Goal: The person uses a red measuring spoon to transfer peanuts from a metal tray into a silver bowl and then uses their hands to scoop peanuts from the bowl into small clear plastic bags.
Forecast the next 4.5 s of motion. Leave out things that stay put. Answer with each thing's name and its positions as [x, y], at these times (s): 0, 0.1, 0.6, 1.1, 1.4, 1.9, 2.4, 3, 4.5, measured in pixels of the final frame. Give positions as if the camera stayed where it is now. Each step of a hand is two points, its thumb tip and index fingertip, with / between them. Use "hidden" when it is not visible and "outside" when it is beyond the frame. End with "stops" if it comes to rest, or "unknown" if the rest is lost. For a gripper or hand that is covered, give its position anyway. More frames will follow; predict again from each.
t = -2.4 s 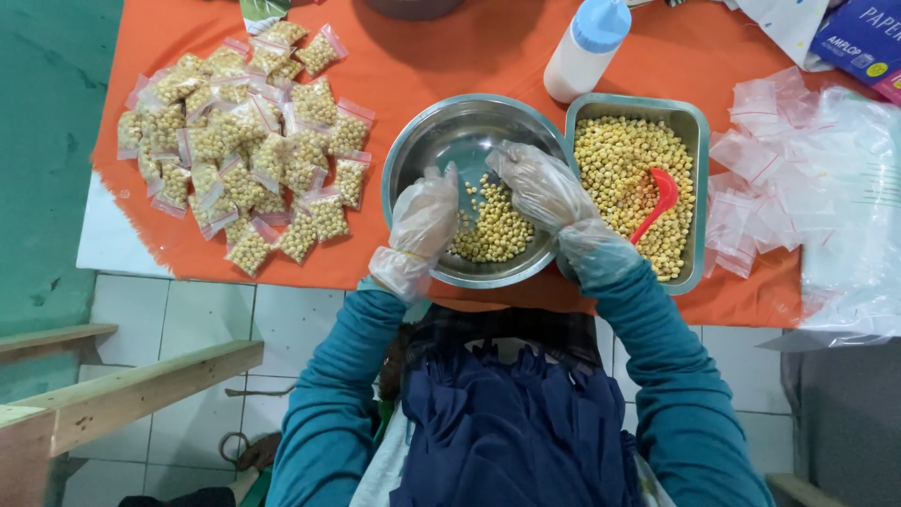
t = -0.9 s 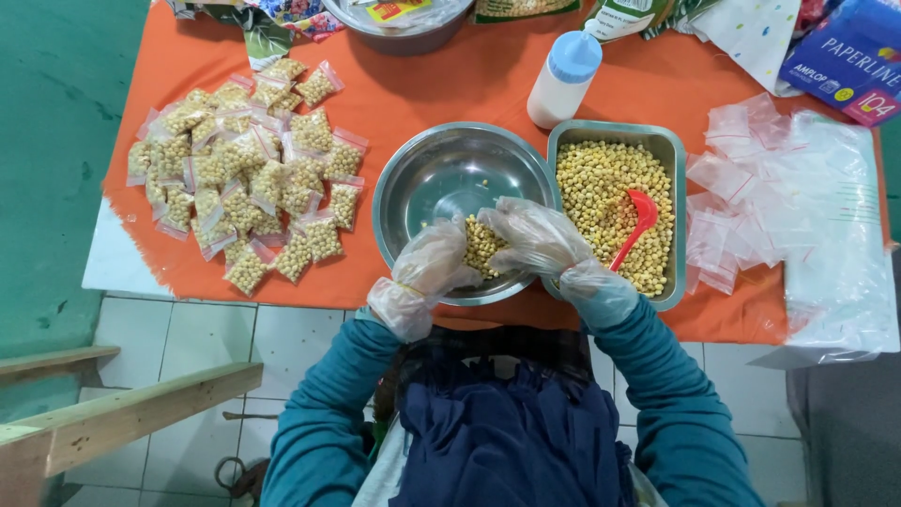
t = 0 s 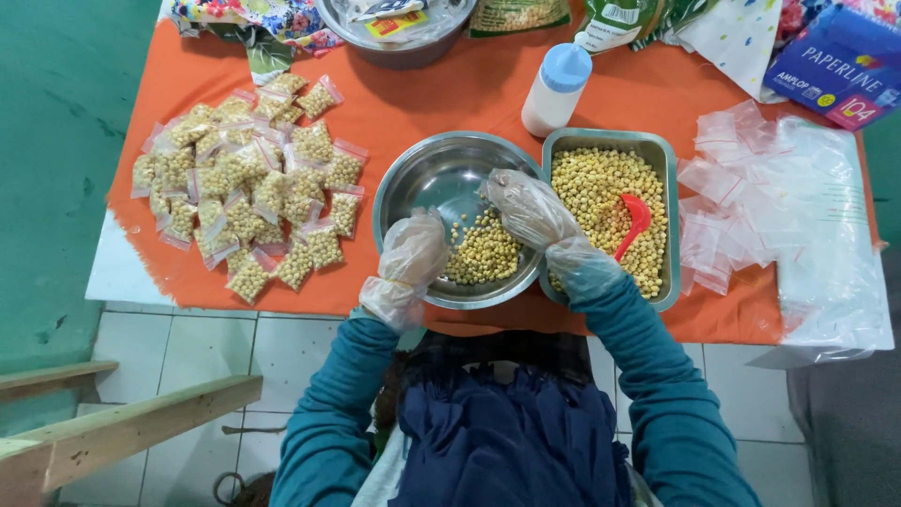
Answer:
small heap of peanuts: [483, 252] [482, 257] [488, 261] [500, 265] [487, 265] [492, 262] [488, 263] [487, 251] [491, 244]
left hand: [437, 238]/[431, 221] [441, 239]/[439, 219] [484, 290]/[472, 236] [496, 288]/[485, 234] [480, 296]/[459, 229] [493, 283]/[485, 243] [475, 243]/[477, 210] [485, 275]/[478, 247] [467, 210]/[478, 185]
right hand: [494, 210]/[483, 202] [494, 204]/[483, 201] [493, 282]/[486, 242] [502, 271]/[503, 247] [500, 283]/[477, 230] [505, 256]/[498, 236] [496, 220]/[493, 208] [491, 270]/[489, 243] [444, 213]/[442, 193]

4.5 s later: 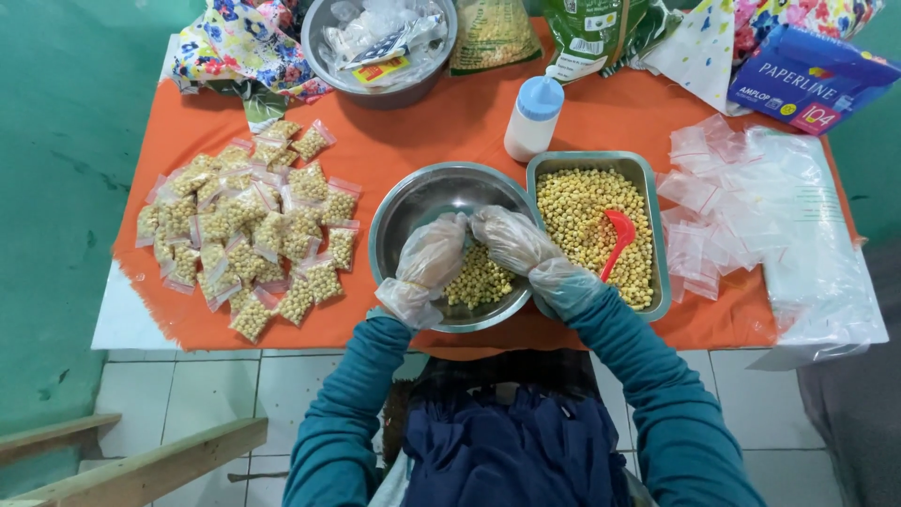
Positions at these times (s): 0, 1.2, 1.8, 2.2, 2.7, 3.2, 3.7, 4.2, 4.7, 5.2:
small clear plastic zip bag: hidden hidden hidden hidden hidden hidden hidden [693, 281] [658, 293] [550, 316]
small heap of peanuts: [477, 277] hidden [498, 321] stops
left hand: [451, 246]/[460, 221] [600, 279]/[602, 259] [670, 307]/[672, 266] [665, 311]/[668, 265] [654, 308]/[657, 268] [672, 317]/[666, 270] [666, 315]/[661, 267] [667, 314]/[660, 272] [681, 332]/[658, 259] [571, 351]/[556, 286]
right hand: [432, 247]/[429, 227] [599, 280]/[603, 259] [753, 256]/[765, 235] [726, 262]/[723, 252] [727, 308]/[731, 293] [700, 270]/[714, 273] [664, 261]/[679, 271] [683, 270]/[691, 279] [646, 308]/[651, 303] [535, 336]/[541, 322]

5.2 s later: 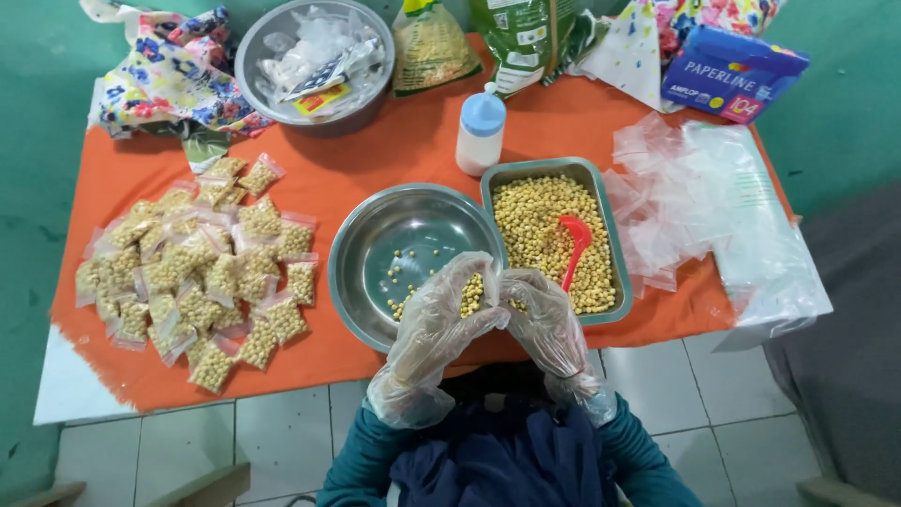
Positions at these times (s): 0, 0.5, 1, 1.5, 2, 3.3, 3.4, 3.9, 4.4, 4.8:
small clear plastic zip bag: [494, 283] [466, 291] [461, 299] [455, 293] [364, 288] [420, 297] [422, 297] [430, 303] [430, 308] [426, 302]
small heap of peanuts: [469, 293] [469, 293] [469, 293] [469, 293] [469, 293] [441, 288] [450, 287] [412, 280] stops
left hand: [514, 311]/[494, 252] [479, 311]/[456, 264] [478, 319]/[459, 282] [470, 311]/[450, 279] [383, 293]/[354, 268] [434, 313]/[411, 277] [436, 313]/[412, 281] [441, 319]/[419, 290] [444, 313]/[422, 287] [438, 319]/[415, 288]
right hand: [486, 306]/[490, 292] [473, 292]/[474, 281] [457, 301]/[456, 287] [452, 293]/[458, 290] [446, 250]/[441, 243] [481, 305]/[472, 282] [490, 303]/[485, 288] [456, 294]/[445, 288] [433, 306]/[416, 296] [455, 286]/[441, 269]

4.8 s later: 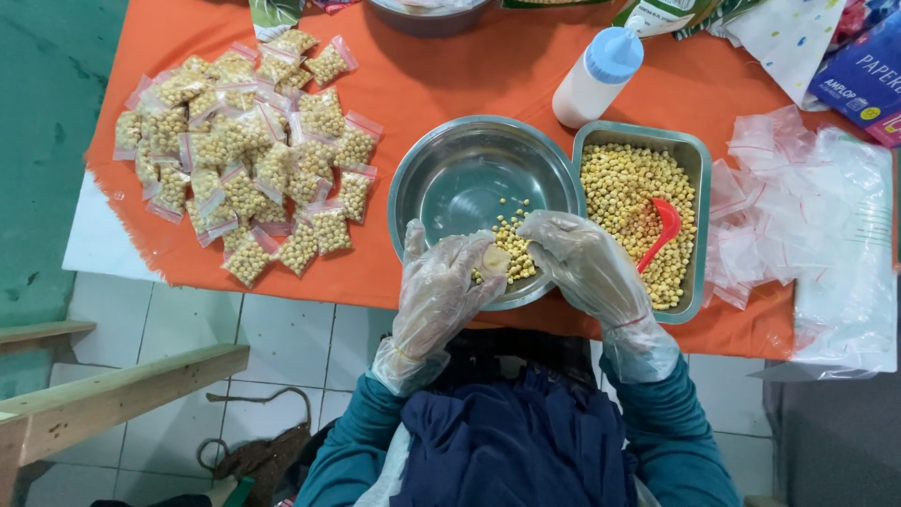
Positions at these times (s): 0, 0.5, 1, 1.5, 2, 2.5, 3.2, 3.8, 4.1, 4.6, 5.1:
small heap of peanuts: [514, 246] [509, 242] [509, 228] [509, 228] [509, 228] [505, 244] [509, 234] [509, 234] [500, 250] [502, 239] [509, 237]
right hand: [529, 250]/[517, 228] [516, 266]/[522, 257] [518, 256]/[508, 241] [514, 265]/[502, 250] [505, 258]/[494, 242] [512, 269]/[511, 244] [518, 254]/[506, 242] [511, 263]/[494, 247] [504, 258]/[495, 235] [495, 259]/[508, 254] [506, 271]/[517, 267]

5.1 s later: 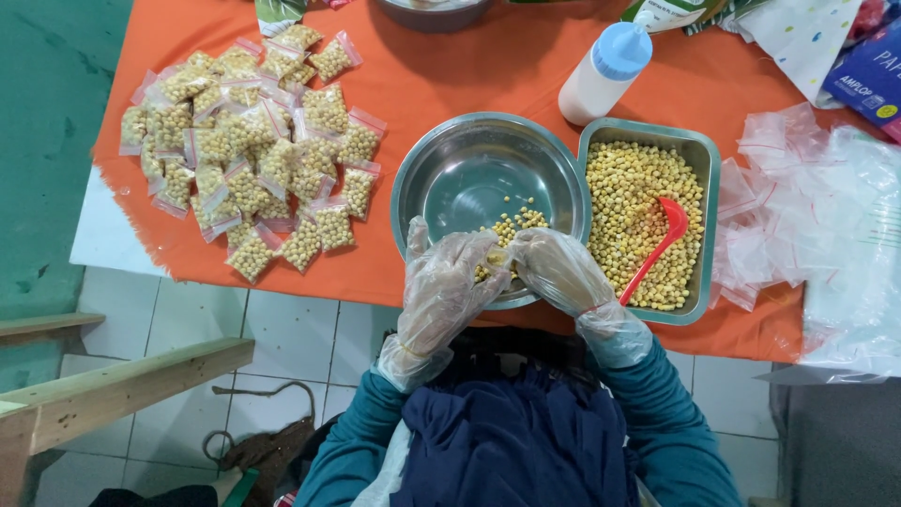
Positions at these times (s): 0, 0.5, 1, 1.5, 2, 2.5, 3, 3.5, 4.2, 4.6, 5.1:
small clear plastic zip bag: [497, 258] [498, 258] [499, 260] [502, 258] [504, 254] [479, 253] [493, 254] [502, 253] [507, 253] [503, 254] [490, 250]
small heap of peanuts: [514, 234] [514, 232] [516, 242] [516, 242] [515, 248] [511, 250] [511, 250] [502, 240] [494, 227] [494, 227] [495, 237]
right hand: [511, 268]/[522, 264] [524, 263]/[526, 262] [513, 253]/[501, 245] [521, 204]/[513, 193] [545, 250]/[556, 247] [464, 192]/[463, 191] [516, 247]/[524, 236] [518, 263]/[537, 255] [522, 258]/[515, 243] [508, 256]/[498, 238] [510, 272]/[509, 231]

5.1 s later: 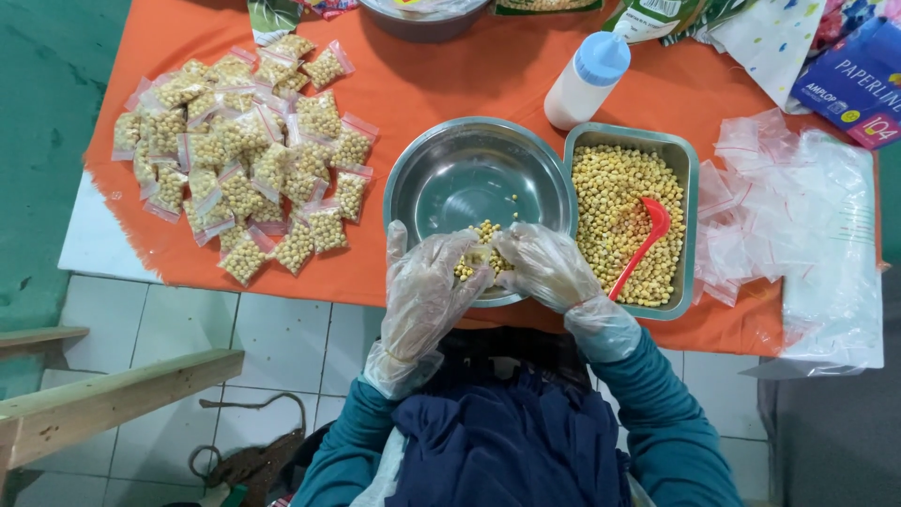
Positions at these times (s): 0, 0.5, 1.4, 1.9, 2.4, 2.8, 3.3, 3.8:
right hand: [501, 277]/[499, 238] [511, 256]/[514, 248] [507, 269]/[496, 251] [537, 215]/[539, 204] [510, 274]/[521, 255] [525, 262]/[535, 261] [506, 257]/[495, 249] [511, 261]/[492, 253]

